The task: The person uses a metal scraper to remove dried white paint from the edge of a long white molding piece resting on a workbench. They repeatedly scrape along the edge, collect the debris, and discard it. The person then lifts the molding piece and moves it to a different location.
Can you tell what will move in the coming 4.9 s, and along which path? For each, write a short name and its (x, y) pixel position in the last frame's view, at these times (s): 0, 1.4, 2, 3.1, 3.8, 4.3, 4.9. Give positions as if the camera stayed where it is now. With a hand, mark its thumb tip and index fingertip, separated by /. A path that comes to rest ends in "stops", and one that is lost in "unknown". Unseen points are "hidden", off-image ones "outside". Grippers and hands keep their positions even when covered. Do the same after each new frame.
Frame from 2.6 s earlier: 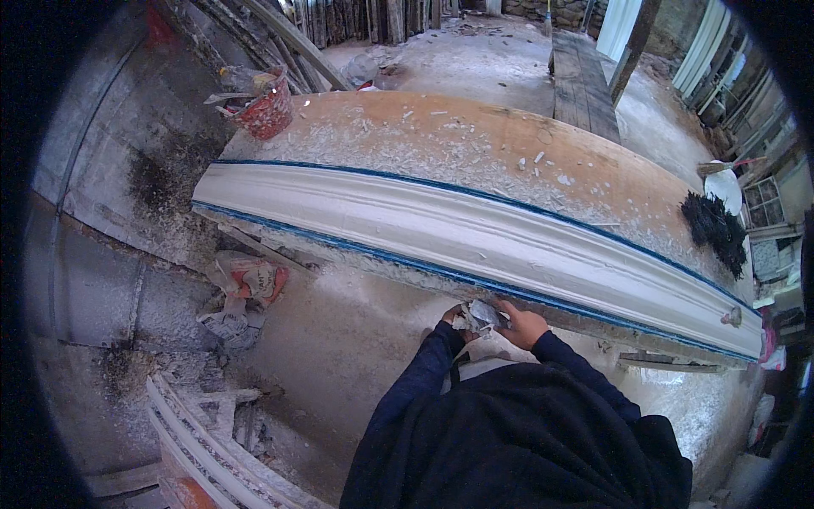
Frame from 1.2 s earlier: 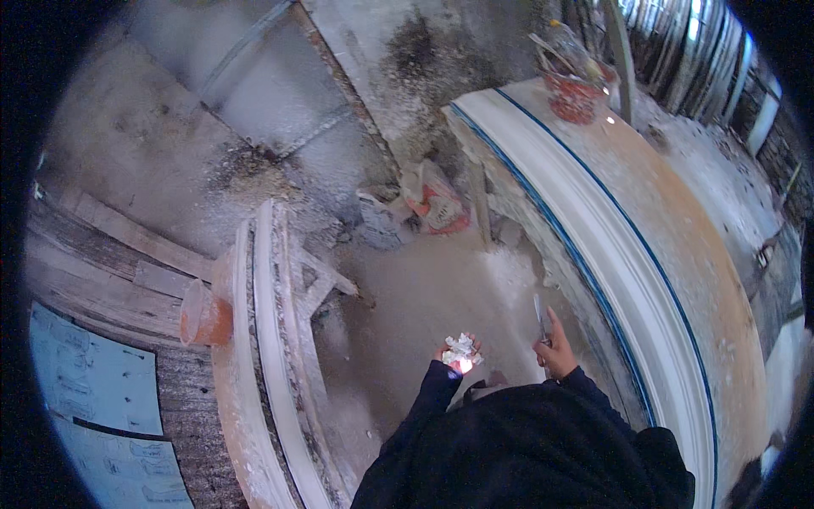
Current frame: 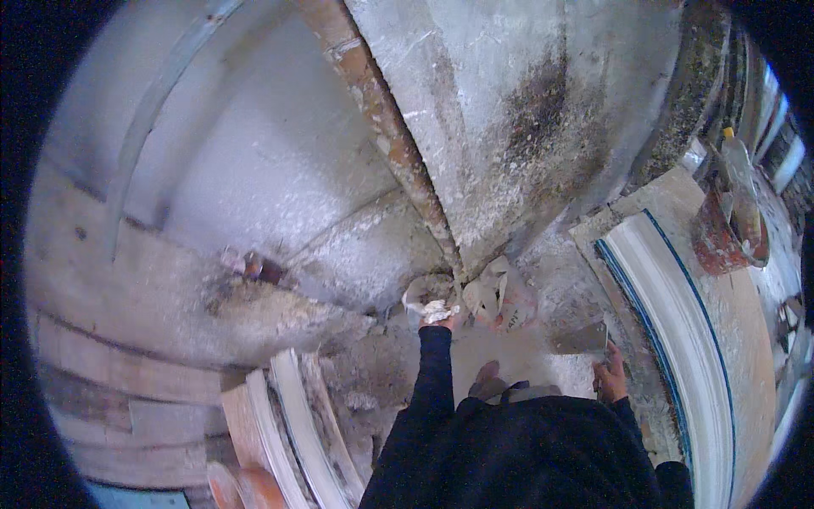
metal scraper: (605, 344) outside outside outside outside outside outside
left hand: (419, 302)/(433, 295) (631, 473)/(630, 487) outside (653, 508)/outside (653, 503)/(654, 507) (658, 508)/outside (642, 498)/(654, 501)
right hand: (594, 364)/(607, 343) outside outside outside outside outside outside

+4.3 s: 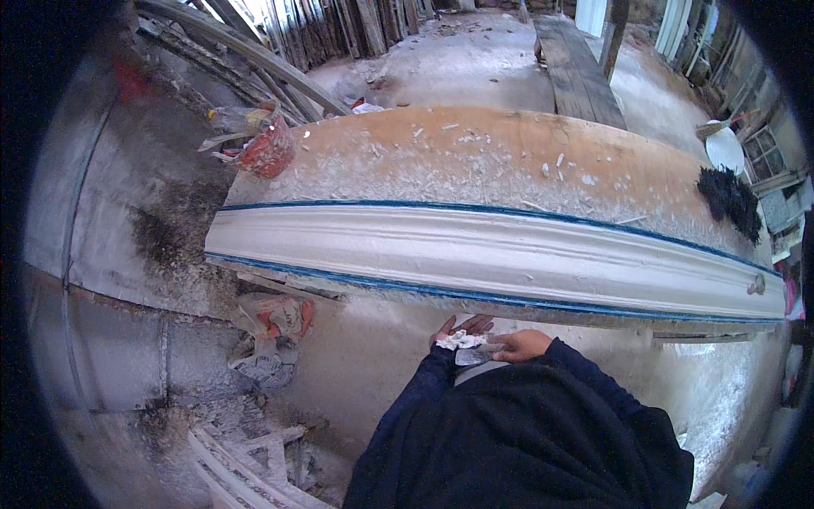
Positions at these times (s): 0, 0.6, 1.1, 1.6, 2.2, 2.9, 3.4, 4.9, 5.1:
metal scraper: (476, 355) (475, 313) (472, 310) (463, 314) (460, 316) (470, 311) (453, 315) (426, 311) (420, 313)
handful of white scrapings: (460, 340) (433, 345) (429, 335) (422, 332) (424, 332) (435, 331) (424, 331) (406, 327) (404, 328)
left hand: (452, 314)/(482, 314) (416, 327)/(442, 315) (423, 311)/(452, 311) (412, 308)/(440, 306) (417, 308)/(441, 310) (433, 308)/(451, 304) (423, 307)/(446, 307) (406, 303)/(421, 303) (404, 304)/(419, 304)
right hand: (496, 356)/(492, 339) (488, 328)/(495, 319) (483, 324)/(494, 319) (466, 325)/(477, 315) (465, 326)/(477, 318) (482, 324)/(491, 318) (468, 326)/(478, 319) (430, 318)/(440, 302) (427, 323)/(425, 298)

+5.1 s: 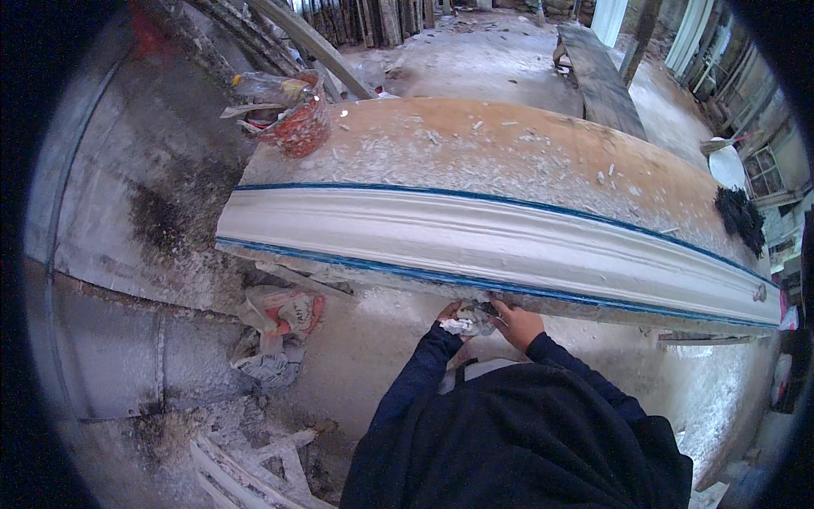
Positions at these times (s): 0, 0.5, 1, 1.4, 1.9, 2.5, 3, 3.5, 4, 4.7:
metal scraper: (487, 310) (484, 334) (480, 344) (431, 332) (344, 333) (256, 288) (248, 293) (346, 347) (478, 324) (487, 299)
handful of white scrapings: (459, 326) (467, 325) (463, 362) (401, 398) (312, 400) (242, 361) hidden hidden hidden hidden
left hand: (459, 301)/(476, 301) (459, 303)/(483, 304) (440, 348)/(468, 337) (379, 397)/(391, 373) (299, 407)/(300, 384) (236, 366)/(236, 359) (261, 389)/(261, 372) (301, 354)/(314, 350) (374, 315)/(394, 312) (440, 294)/(458, 298)
right hand: (495, 321)/(493, 296) (495, 346)/(484, 315) (497, 358)/(482, 335) (438, 347)/(433, 334) (341, 339)/(342, 331) (258, 296)/(263, 287) (251, 305)/(256, 294) (340, 363)/(356, 347) (477, 348)/(494, 341) (504, 317)/(514, 312)

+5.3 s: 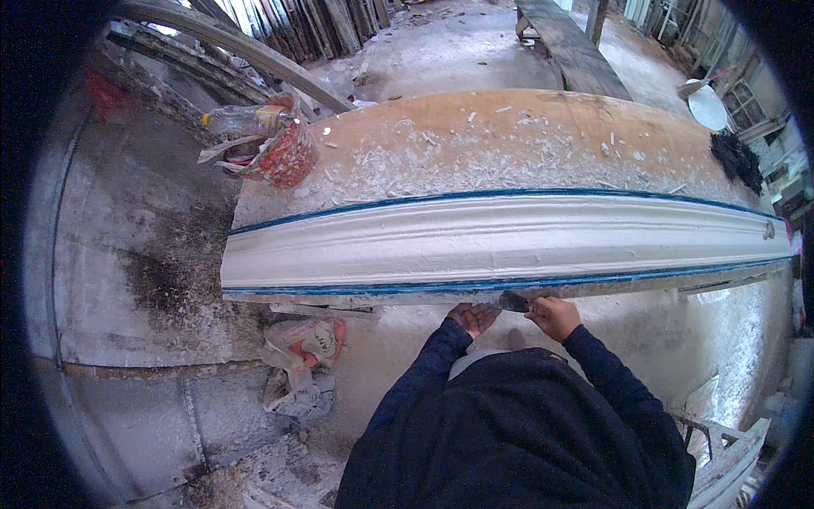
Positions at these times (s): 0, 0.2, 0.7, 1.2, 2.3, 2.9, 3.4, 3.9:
metal scraper: (516, 303) (515, 303) (498, 306) (488, 332) (515, 303) (499, 299) (503, 303) (492, 305)
handful of white scrapings: hidden hidden hidden (467, 327) (451, 331) (457, 329) stops
left hand: (468, 303)/(489, 300) (469, 304)/(488, 303) (469, 304)/(484, 305) (468, 306)/(490, 304) (447, 308)/(472, 305) unknown
right hand: (529, 316)/(539, 311) (528, 317)/(537, 309) (506, 321)/(500, 294) (497, 345)/(482, 313) (537, 319)/(524, 310) (523, 315)/(507, 307) (529, 319)/(514, 311) (520, 319)/(505, 312)

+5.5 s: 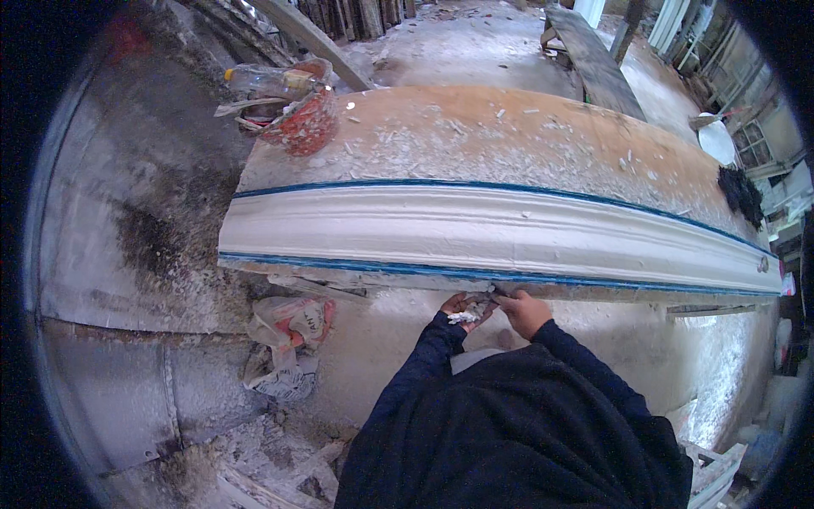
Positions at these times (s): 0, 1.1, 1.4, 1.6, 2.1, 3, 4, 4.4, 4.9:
metal scraper: (491, 296) (469, 338) (466, 315) (431, 316) (370, 315) (494, 295) (488, 290) (485, 294) (500, 292)
handful of white scrapings: (464, 314) (454, 322) (423, 348) (368, 369) (246, 381) hidden hidden hidden hidden
left hand: (462, 292)/(481, 294) (446, 303)/(472, 297) (403, 336)/(423, 318) (348, 366)/(356, 349) (237, 379)/(240, 365) (437, 295)/(460, 299) (448, 288)/(467, 289) stops
right hand: (509, 310)/(499, 299) (489, 345)/(472, 324) (483, 328)/(469, 310) (445, 328)/(432, 310) (380, 330)/(375, 310) (513, 314)/(508, 303) (508, 307)/(504, 301) (505, 313)/(500, 305) (511, 308)/(507, 302)

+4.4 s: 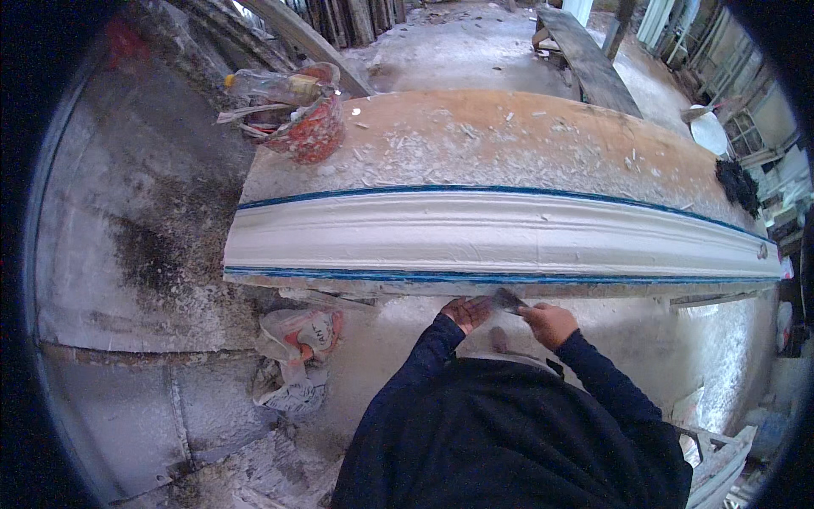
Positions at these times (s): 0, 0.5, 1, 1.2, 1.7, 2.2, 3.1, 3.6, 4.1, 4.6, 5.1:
metal scraper: (510, 302) (524, 299) (505, 292) (522, 298) (500, 298) (529, 310) (499, 304) (512, 306) (504, 298) (535, 308) (518, 309)
left hand: (465, 297)/(485, 295) (463, 300)/(482, 298) (467, 299)/(486, 297) (469, 298)/(486, 297) (467, 299)/(483, 298) (461, 302)/(480, 299) (466, 301)/(481, 299) (466, 302)/(481, 299) (468, 301)/(483, 300) (298, 327)/(306, 316) (369, 338)/(379, 328)
right hand: (530, 320)/(525, 312) (535, 314)/(531, 309) (525, 307)/(520, 301) (536, 313)/(531, 306) (521, 314)/(516, 307) (557, 330)/(550, 308) (519, 323)/(527, 314) (528, 324)/(533, 313) (518, 319)/(526, 311) (549, 325)/(555, 315) (530, 331)/(536, 309)

